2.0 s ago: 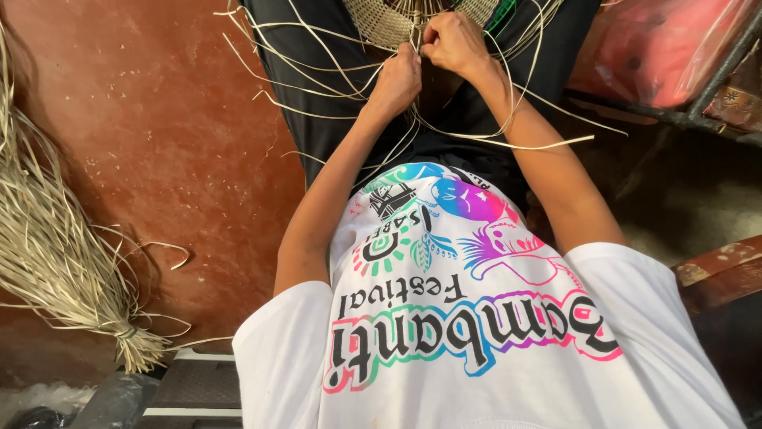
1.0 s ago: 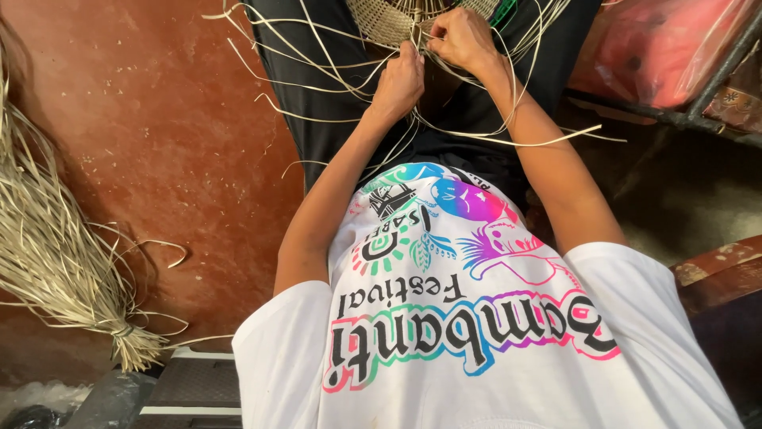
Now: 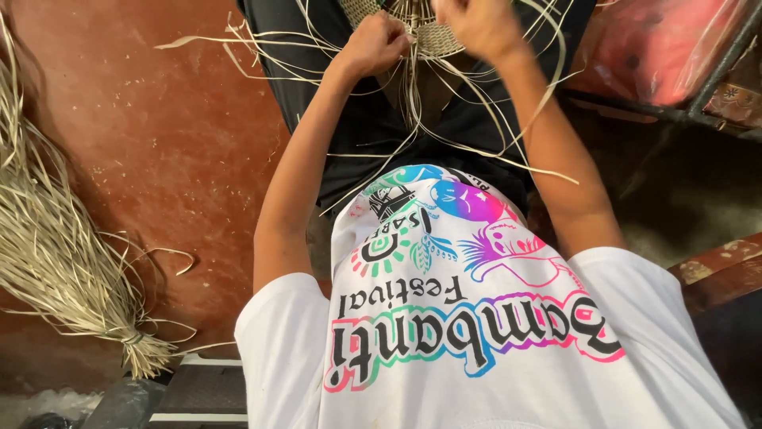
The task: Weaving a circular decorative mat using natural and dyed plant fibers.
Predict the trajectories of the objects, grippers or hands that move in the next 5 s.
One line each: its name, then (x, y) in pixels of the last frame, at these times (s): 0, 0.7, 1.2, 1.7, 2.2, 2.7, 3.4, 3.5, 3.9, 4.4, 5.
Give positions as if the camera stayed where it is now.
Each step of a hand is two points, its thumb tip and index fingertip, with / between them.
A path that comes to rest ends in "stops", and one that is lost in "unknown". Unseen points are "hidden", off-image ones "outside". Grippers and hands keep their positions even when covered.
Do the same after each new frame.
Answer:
round woven fiber mat with cream rim and green center: (411, 12) (412, 14) (417, 15) (429, 9) (416, 2) outside outside outside outside outside outside
left hand: (407, 39)/(398, 52) (379, 34)/(371, 33) (385, 29)/(374, 32) (425, 34)/(425, 37) (403, 37)/(394, 48) (404, 37)/(404, 38) (407, 47)/(406, 48) (382, 32)/(381, 30) (363, 8)/(363, 9) (367, 10)/(368, 12) (422, 49)/(407, 56)

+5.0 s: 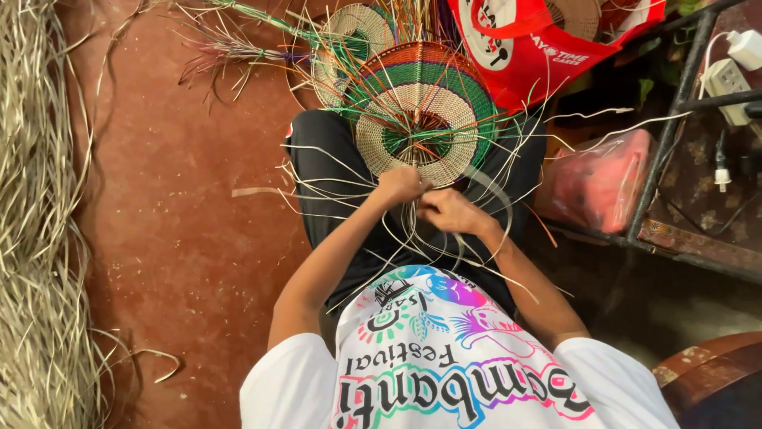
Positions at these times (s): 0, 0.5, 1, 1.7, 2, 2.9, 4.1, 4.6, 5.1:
left hand: (422, 184)/(410, 188) (418, 220)/(413, 224) (417, 224)/(413, 225) (417, 196)/(410, 199) (411, 205)/(408, 209) (423, 192)/(416, 194) (412, 174)/(401, 170) (402, 187)/(397, 181) (416, 182)/(414, 194)
right hand: (426, 212)/(428, 213) (415, 191)/(430, 202) (419, 196)/(425, 203) (424, 237)/(427, 237) (425, 198)/(426, 202) (435, 223)/(437, 220) (423, 224)/(426, 221) stops

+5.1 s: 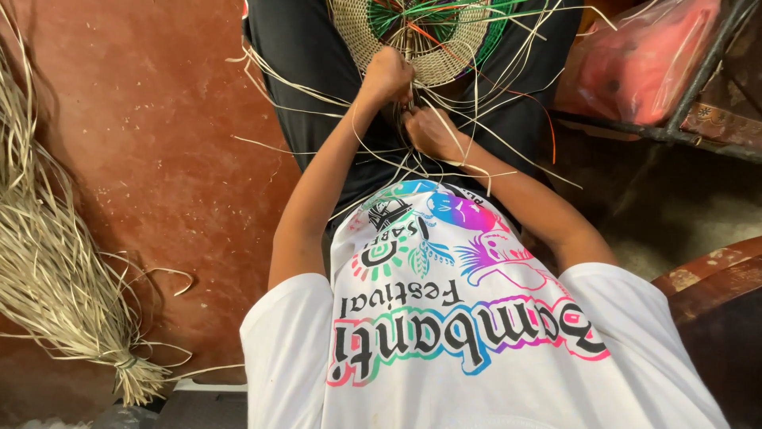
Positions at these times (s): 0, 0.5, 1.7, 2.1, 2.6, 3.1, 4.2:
left hand: (406, 70)/(404, 86) (410, 78)/(406, 90) (402, 89)/(398, 84) (404, 89)/(399, 87) (402, 86)/(396, 85) (403, 87)/(397, 82) (403, 69)/(397, 69)
right hand: (414, 128)/(414, 124) (445, 90)/(440, 82) (423, 70)/(431, 75) (428, 72)/(427, 71) (423, 67)/(425, 64) (425, 69)/(428, 67) (524, 22)/(487, 46)

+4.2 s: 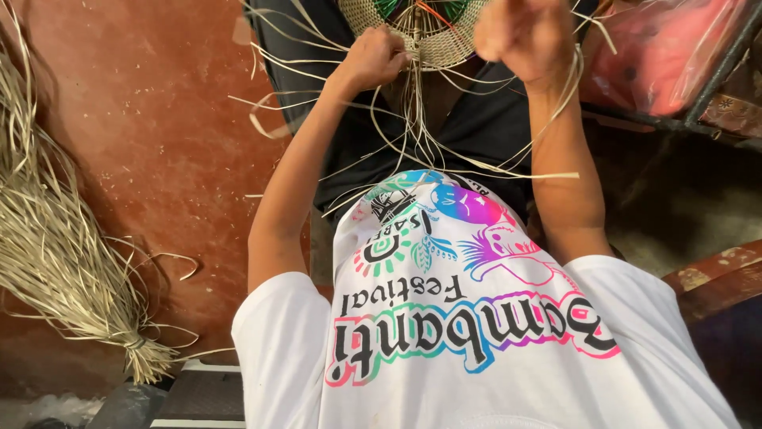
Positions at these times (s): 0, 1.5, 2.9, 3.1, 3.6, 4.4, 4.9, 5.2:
left hand: (406, 56)/(400, 56) (415, 55)/(432, 49) (410, 52)/(413, 51) (413, 55)/(415, 56) (377, 30)/(374, 23) (411, 42)/(386, 54) (424, 124)/(418, 129) (396, 72)/(389, 66)
right hand: (535, 4)/(494, 31) (449, 64)/(445, 82) (503, 47)/(489, 36) (428, 57)/(431, 61) (458, 90)/(461, 88) (441, 98)/(445, 100) (404, 77)/(430, 93) (411, 85)/(426, 88)

